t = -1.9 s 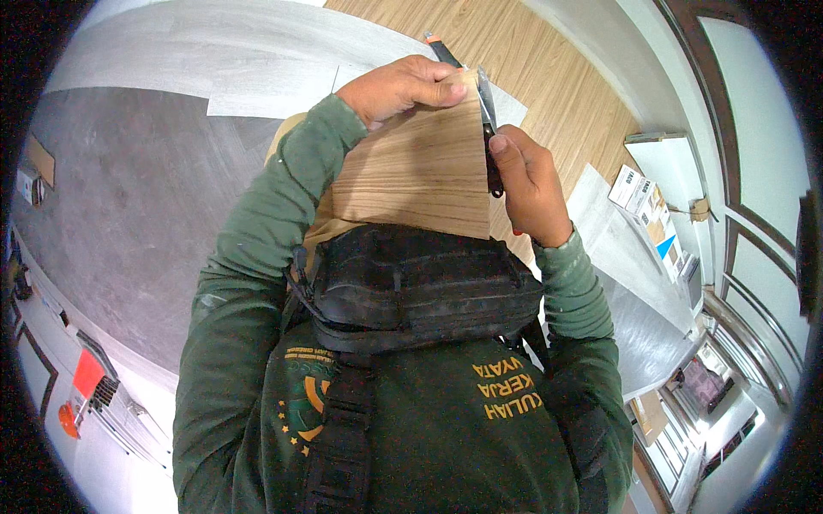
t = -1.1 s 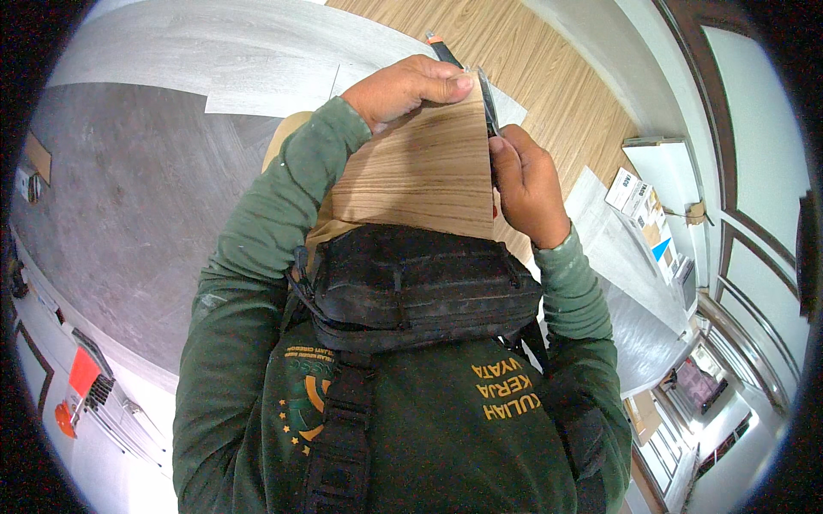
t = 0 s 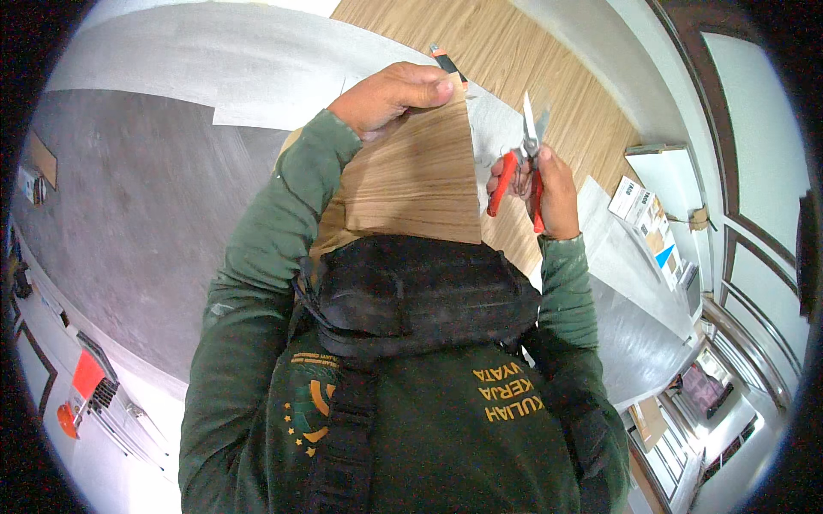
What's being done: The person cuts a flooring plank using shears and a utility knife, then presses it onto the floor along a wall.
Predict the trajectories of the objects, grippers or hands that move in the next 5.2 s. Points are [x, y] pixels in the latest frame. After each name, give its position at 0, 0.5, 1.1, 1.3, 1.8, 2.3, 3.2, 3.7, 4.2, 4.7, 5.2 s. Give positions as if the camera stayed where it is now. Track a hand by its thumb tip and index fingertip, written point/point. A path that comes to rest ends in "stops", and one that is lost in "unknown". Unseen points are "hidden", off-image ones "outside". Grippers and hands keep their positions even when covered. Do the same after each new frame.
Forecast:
wood-grain flooring plank piece: [411, 173] [410, 154] [418, 158] [407, 176] [405, 166] [399, 166] [404, 150] [407, 130] [402, 124] [351, 107] [343, 99]
red-handled shears: [529, 154] [500, 192] [481, 213] stops
left hand: [449, 88]/[460, 104] [445, 84]/[448, 81] [400, 72]/[410, 64] [350, 85]/[372, 88] [364, 82]/[373, 77] [343, 81]/[365, 85] [332, 69]/[352, 72] [365, 45]/[377, 55] [366, 49]/[376, 60] [311, 29]/[327, 40] [314, 19]/[329, 47]
right hand: [546, 147]/[514, 154] [490, 191]/[498, 192] [493, 160]/[485, 126] [476, 174]/[474, 141] [476, 148]/[469, 129] [469, 158]/[464, 141] [464, 152]/[462, 126] [468, 117]/[465, 98] [470, 104]/[462, 90] [450, 85]/[463, 74] [445, 66]/[434, 63]

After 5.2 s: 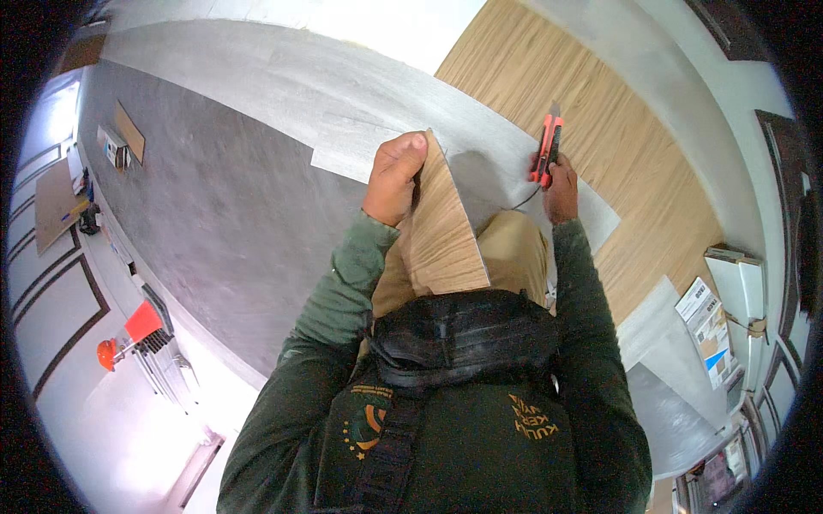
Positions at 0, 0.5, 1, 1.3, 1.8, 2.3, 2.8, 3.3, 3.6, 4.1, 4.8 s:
wood-grain flooring plank piece: [440, 231] [418, 265] [417, 285] [426, 282] [425, 272] [428, 266] [432, 260] [444, 256] [439, 246] [447, 249] [446, 254]
orange and black utility knife: [548, 148] [481, 281] [468, 291] [460, 296] [458, 303] [460, 323] [460, 298] [467, 299] [459, 329] [476, 279] [472, 288]
left hand: [417, 132]/[432, 160] [391, 153]/[418, 191] [401, 176]/[420, 218] [416, 170]/[434, 213] [406, 156]/[430, 197] [423, 154]/[440, 195] [420, 149]/[441, 183] [433, 144]/[454, 179] [420, 140]/[442, 147] [436, 140]/[461, 163] [443, 142]/[456, 179]
right hand: [550, 162]/[540, 153] [498, 276]/[478, 249] [453, 298]/[456, 274] [447, 301]/[455, 285] [446, 305]/[457, 290] [449, 325]/[460, 302] [449, 297]/[460, 277] [457, 294]/[472, 279] [449, 331]/[461, 298] [470, 272]/[480, 258] [470, 280]/[479, 268]

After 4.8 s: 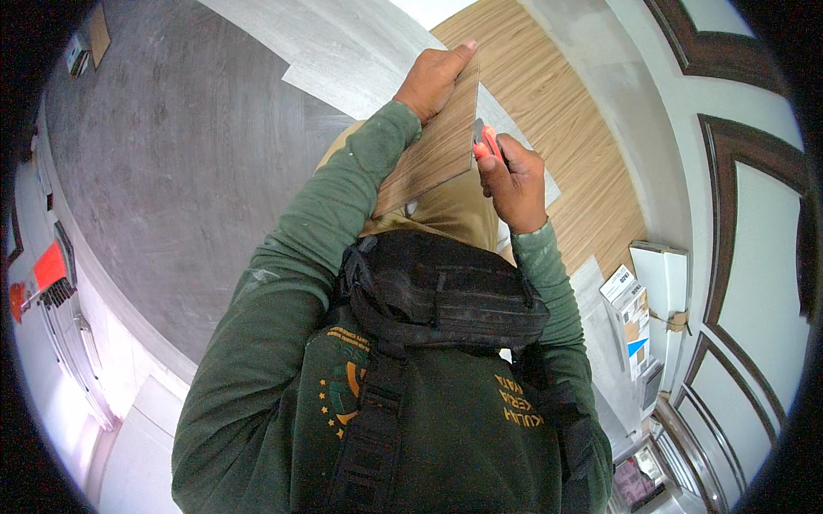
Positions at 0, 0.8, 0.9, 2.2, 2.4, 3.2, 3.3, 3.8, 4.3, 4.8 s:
wood-grain flooring plank piece: [437, 148] [433, 158] [433, 161] [428, 77] [406, 48] [442, 15] [450, 13] [440, 11] [440, 12] [447, 12]
orange and black utility knife: [490, 148] [528, 167] [528, 163] [509, 138] stops
left hand: [472, 44]/[463, 83] [460, 44]/[456, 85] [461, 47]/[455, 88] [477, 39]/[472, 45] [482, 49]/[478, 47] [377, 16]/[359, 8] [376, 17]/[359, 9] [381, 21]/[361, 10] [388, 22]/[362, 8] [389, 24]/[365, 8]
right hand: [477, 154]/[474, 157] [518, 159]/[516, 155] [518, 157]/[518, 151] [498, 138]/[510, 134] [483, 75]/[474, 76] [447, 50]/[443, 50] [447, 48]/[445, 48] [435, 36]/[424, 54] [442, 39]/[422, 48] [442, 33]/[446, 46]

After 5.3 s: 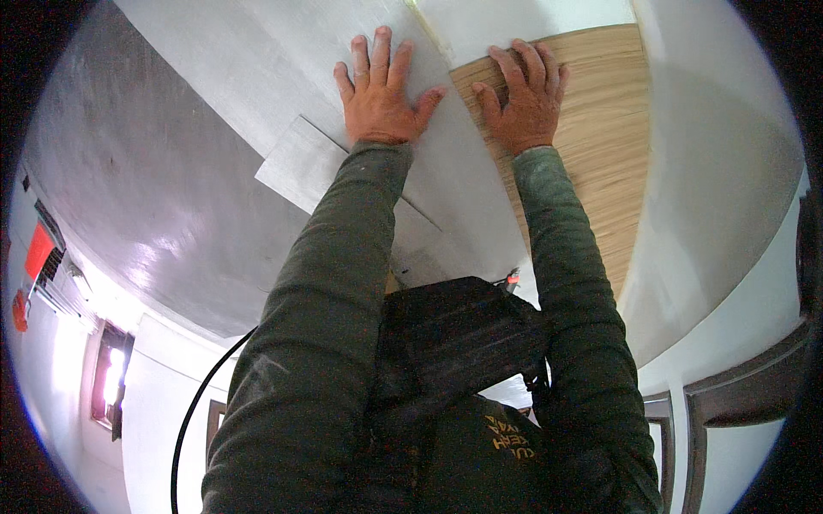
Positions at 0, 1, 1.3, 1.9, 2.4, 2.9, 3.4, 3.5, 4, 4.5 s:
wood-grain flooring plank piece: [556, 87] [537, 72] [562, 79] [562, 86] [563, 85] [558, 86] [559, 135] stops
grey flooring plank offcut: [315, 173] [315, 173] [315, 173] [315, 173] [315, 173] [315, 173] [315, 173] [315, 173] [315, 173] [319, 192]
left hand: [439, 91]/[407, 44] [422, 80]/[411, 43] [442, 88]/[416, 44] [443, 82]/[406, 41] [440, 87]/[400, 42] [446, 78]/[399, 40] [467, 96]/[455, 43] [471, 94]/[458, 42] [471, 85]/[426, 19] [478, 86]/[435, 20]
right hand: [475, 83]/[491, 50] [468, 42]/outside [470, 41]/[488, 4] [567, 42]/[588, 20] [567, 47]/[588, 26] [479, 68]/[496, 35] [524, 61]/[533, 35] [534, 67]/[541, 40] [389, 231]/[420, 197] [400, 234]/[412, 217]

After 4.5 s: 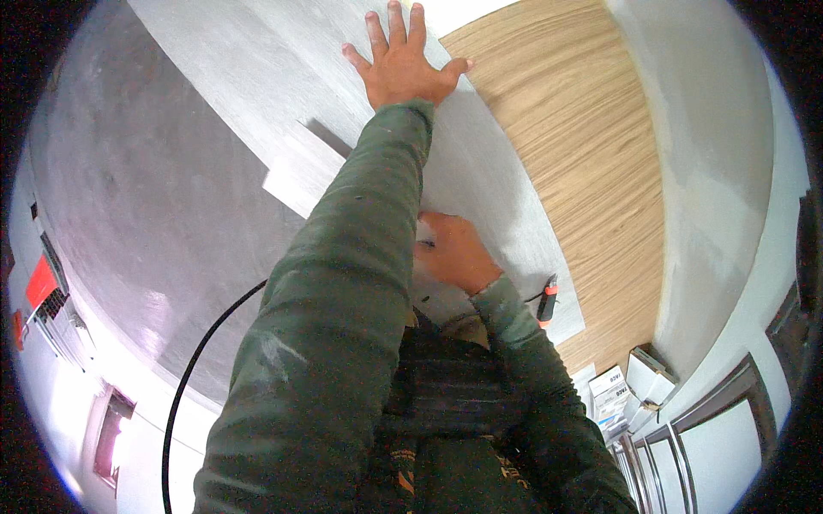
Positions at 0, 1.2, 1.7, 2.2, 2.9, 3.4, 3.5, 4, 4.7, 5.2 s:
grey flooring plank offcut: [315, 180] [491, 76] [475, 64] [479, 55] [504, 72] [588, 210] [589, 211] [580, 204] [625, 167] [643, 167]
left hand: [467, 64]/[416, 8] [380, 101]/[359, 68] [379, 100]/[358, 67] unknown
right hand: [412, 242]/[423, 224] [545, 154]/[543, 86] [542, 137]/[528, 67] [553, 115]/[539, 40] [554, 132]/[549, 70] [581, 253]/[604, 225] [579, 256]/[598, 231] [571, 246]/[574, 233] [621, 185]/[651, 138] [613, 219]/[641, 182]

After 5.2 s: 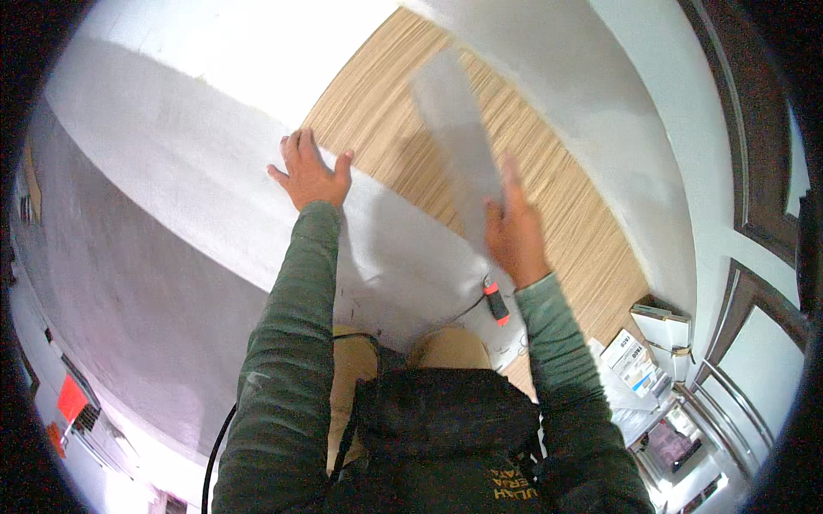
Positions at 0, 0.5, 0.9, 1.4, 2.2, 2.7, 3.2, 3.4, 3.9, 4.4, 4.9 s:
grey flooring plank offcut: [463, 148] [381, 22] [334, 11] [347, 29] [409, 19] [352, 75] [386, 102] [390, 131] [360, 148] [351, 150] [343, 145]
left hand: [348, 151]/[305, 128] [350, 142]/[304, 118] [357, 143]/[309, 124] [363, 153]/[318, 132] [356, 149]/[315, 125] [331, 152]/[297, 132] [331, 178]/[313, 151] [324, 182]/[301, 157] [330, 171]/[305, 146] unknown
right hand: [492, 202]/[504, 155] outside outside outside outside [387, 130]/[382, 92] [395, 107]/[395, 69] [400, 108]/[397, 55] [390, 160]/[377, 125] [388, 163]/[373, 127] [387, 166]/[376, 137]

